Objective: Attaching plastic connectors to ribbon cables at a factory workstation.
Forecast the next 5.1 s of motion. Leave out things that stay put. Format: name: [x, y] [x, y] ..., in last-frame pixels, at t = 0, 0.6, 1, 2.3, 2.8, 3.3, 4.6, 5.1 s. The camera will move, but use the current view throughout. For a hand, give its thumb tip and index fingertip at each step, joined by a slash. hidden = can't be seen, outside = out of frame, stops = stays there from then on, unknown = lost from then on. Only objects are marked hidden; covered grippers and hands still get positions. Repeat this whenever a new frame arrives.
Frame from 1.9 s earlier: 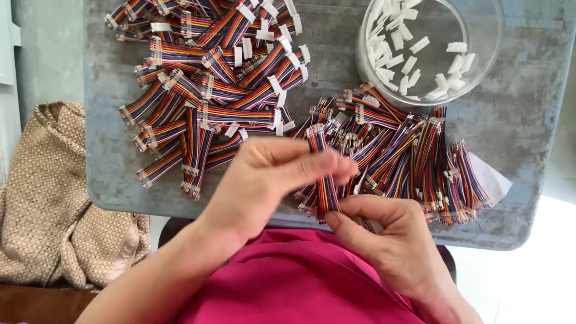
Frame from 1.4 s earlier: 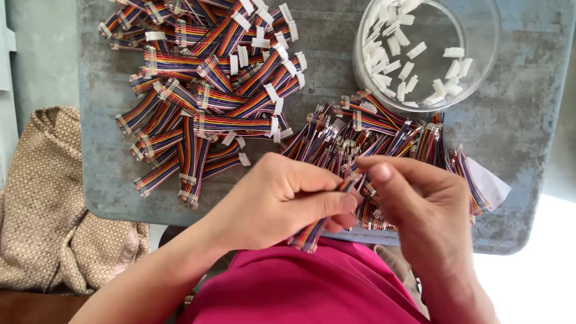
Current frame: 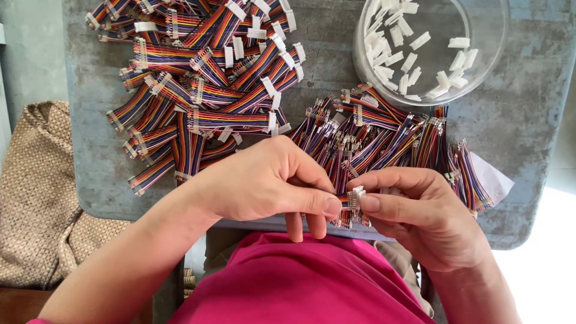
rainbow ribbon cable: [337, 203] [340, 196] [340, 192] [332, 184] [339, 183] [341, 186] [336, 167] [254, 137]
white plastic connector: [357, 196] [356, 195] [356, 192] [351, 187] [351, 185] [354, 179] [343, 164] [290, 134]
left hand: [339, 211]/[336, 224] [337, 205]/[332, 216] [339, 199]/[329, 210] [337, 194]/[322, 211] [348, 187]/[342, 193] [347, 175]/[329, 193] [333, 172]/[308, 189] [335, 210]/[332, 206]
right hand: [366, 206]/[353, 184] [364, 201]/[355, 185] [362, 198]/[355, 185] [348, 195]/[352, 181] [352, 194]/[350, 185] [356, 187]/[352, 178] [346, 177]/[345, 169] [392, 184]/[375, 180]

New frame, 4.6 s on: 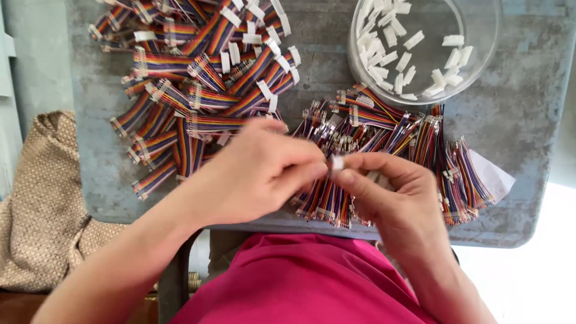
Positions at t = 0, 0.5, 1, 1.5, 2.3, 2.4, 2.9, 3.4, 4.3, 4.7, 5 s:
rainbow ribbon cable: [326, 165] [243, 138] stops
rainbow ribbon cable: hidden [336, 198] [339, 183] [331, 183] [350, 168] [345, 162] [341, 192] [299, 207] [296, 196] [297, 197] [335, 188]
white plastic connector: [337, 163] [284, 138] stops
white plastic connector: hidden hidden hidden hidden hidden hidden [364, 175] [360, 190] [356, 191] [354, 191] [351, 188]
handful of white plastic connectors: [378, 180] hidden hidden hidden hidden [395, 180] [387, 177] [382, 187] hidden hidden [390, 186]
left hand: [326, 171]/[303, 189] [330, 208]/[328, 205] [343, 228]/[327, 223] [346, 189]/[360, 181] [355, 173]/[361, 178] [350, 170]/[355, 181] [349, 203]/[354, 206] [340, 212]/[336, 219] [335, 203]/[326, 211] [336, 201]/[323, 210] [336, 197]/[327, 210]
right hand: [340, 176]/[339, 168] [386, 181]/[369, 178] [340, 215]/[348, 257] [330, 222]/[321, 235] [386, 159]/[354, 149] [408, 174]/[361, 132] [366, 188]/[356, 149] [368, 203]/[355, 182] [365, 198]/[353, 182] [361, 196]/[352, 184] [356, 191]/[350, 184]

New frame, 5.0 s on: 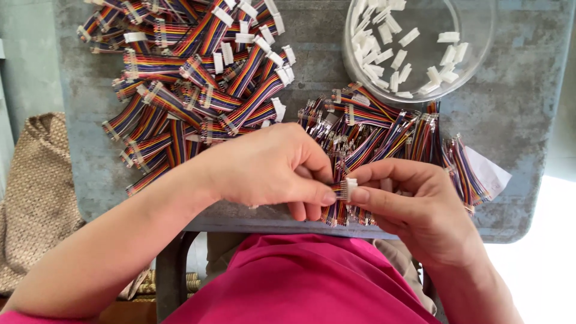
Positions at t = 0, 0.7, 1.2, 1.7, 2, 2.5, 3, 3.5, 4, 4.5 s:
rainbow ribbon cable: [333, 190] [328, 178] [327, 186] [329, 179] [326, 175] [322, 174] [334, 165] [287, 140] [240, 114] [240, 114]
rainbow ribbon cable: hidden hidden hidden hidden hidden hidden hidden hidden [336, 173] [319, 174]
white plastic connector: [350, 189] [341, 179] [349, 180] [352, 174] [341, 179] [335, 181] [346, 165] [262, 100] [278, 100] [278, 100]
handful of white plastic connectors: [389, 186] [382, 189] [386, 184] [388, 182] [378, 189] [373, 192] [375, 177] hidden hidden hidden
left hand: [335, 199]/[325, 212] [329, 187]/[305, 192] [332, 171]/[315, 193] [333, 184]/[299, 191] [325, 181]/[295, 193] [325, 178]/[296, 191] [328, 170]/[314, 175] [269, 138]/[261, 88] [317, 208]/[334, 190] [333, 211]/[353, 189]
right hand: [354, 192]/[348, 184] [340, 188]/[340, 175] [351, 189]/[349, 178] [353, 183]/[350, 170] [335, 187]/[338, 176] [331, 188]/[333, 176] [344, 173]/[344, 161] [430, 125]/[412, 120] [349, 210]/[325, 211] [335, 205]/[334, 237]

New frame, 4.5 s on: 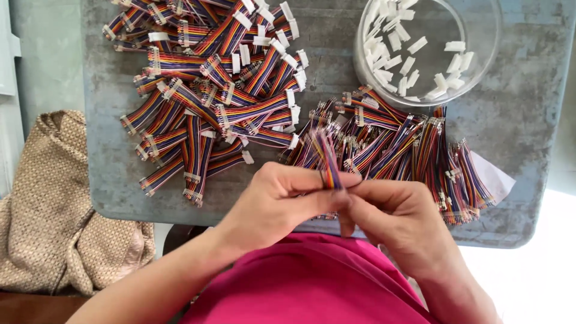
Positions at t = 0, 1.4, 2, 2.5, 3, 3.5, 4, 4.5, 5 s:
rainbow ribbon cable: [329, 167] [327, 203] [325, 201] [322, 205] [324, 191] [329, 177] [344, 186] [341, 182] [302, 187]
left hand: [344, 200]/[363, 180] [366, 185]/[377, 187] [365, 189]/[369, 198] [366, 193]/[370, 202] [355, 177]/[363, 182] [346, 166]/[354, 168] [349, 197]/[347, 210] [345, 191]/[342, 205] [347, 189]/[340, 206]
right hand: [344, 197]/[342, 228] [373, 165]/[357, 162] [379, 164]/[364, 174] [363, 165]/[353, 170] [385, 152]/[352, 162] [394, 180]/[354, 136] [360, 186]/[357, 165] [364, 185]/[355, 168] [368, 189]/[354, 167]

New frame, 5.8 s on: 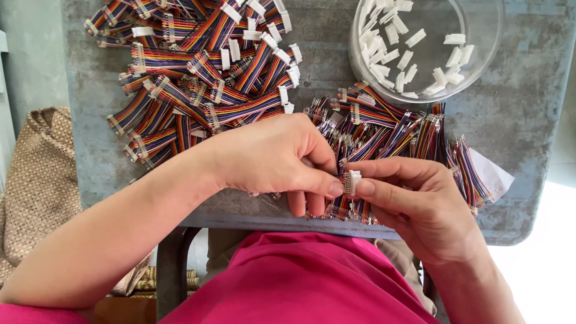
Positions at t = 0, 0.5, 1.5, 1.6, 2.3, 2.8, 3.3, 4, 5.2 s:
rainbow ribbon cable: [301, 190] [335, 173] [325, 171] [322, 165] [201, 107] stops
rainbow ribbon cable: [377, 117] [377, 117] [377, 117] [377, 117] [380, 111] [374, 133] [378, 143] [355, 150] [331, 206]
white plastic connector: [354, 182] [350, 174] [337, 173] [336, 167] [240, 91] stops
left hand: [343, 192]/[324, 207] [341, 181]/[325, 197] [321, 173]/[299, 183] [320, 170]/[293, 184] [357, 121]/[354, 115] [344, 132]/[360, 131] [349, 154]/[366, 154] [363, 175]/[376, 167] [365, 187]/[373, 199]
right hand: [361, 188]/[352, 168] [349, 181]/[345, 167] [332, 176]/[332, 169] [335, 175]/[333, 160] [419, 142]/[393, 142] [354, 160]/[340, 158] [374, 159]/[360, 171] [353, 193]/[364, 230] [372, 161]/[357, 158]

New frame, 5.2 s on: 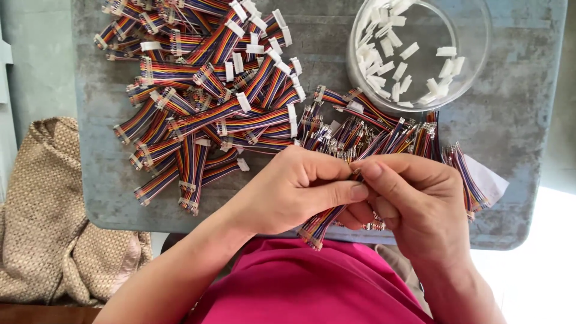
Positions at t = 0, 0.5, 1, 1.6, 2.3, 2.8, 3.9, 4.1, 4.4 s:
rainbow ribbon cable: [331, 210] [321, 213] [349, 182] [345, 184] [348, 186] [343, 199] [343, 193] [346, 194] [343, 182]
white plastic connector: hidden hidden hidden [350, 175] [357, 184] [360, 193] [356, 191] [359, 194] [357, 180]
left hand: [364, 192]/[372, 203] [357, 193]/[364, 203] [356, 184]/[362, 197] [344, 192]/[357, 194] [346, 192]/[353, 203] [345, 205]/[337, 222] [350, 196]/[336, 211] [346, 198]/[333, 211] [348, 189]/[336, 206]
right hand: [370, 167]/[355, 164] [368, 175]/[346, 164] [367, 166]/[355, 166] [360, 178]/[342, 157] [357, 200]/[349, 189] [364, 203]/[353, 182] [360, 195]/[352, 184] [365, 200]/[355, 186] [359, 189]/[355, 176]

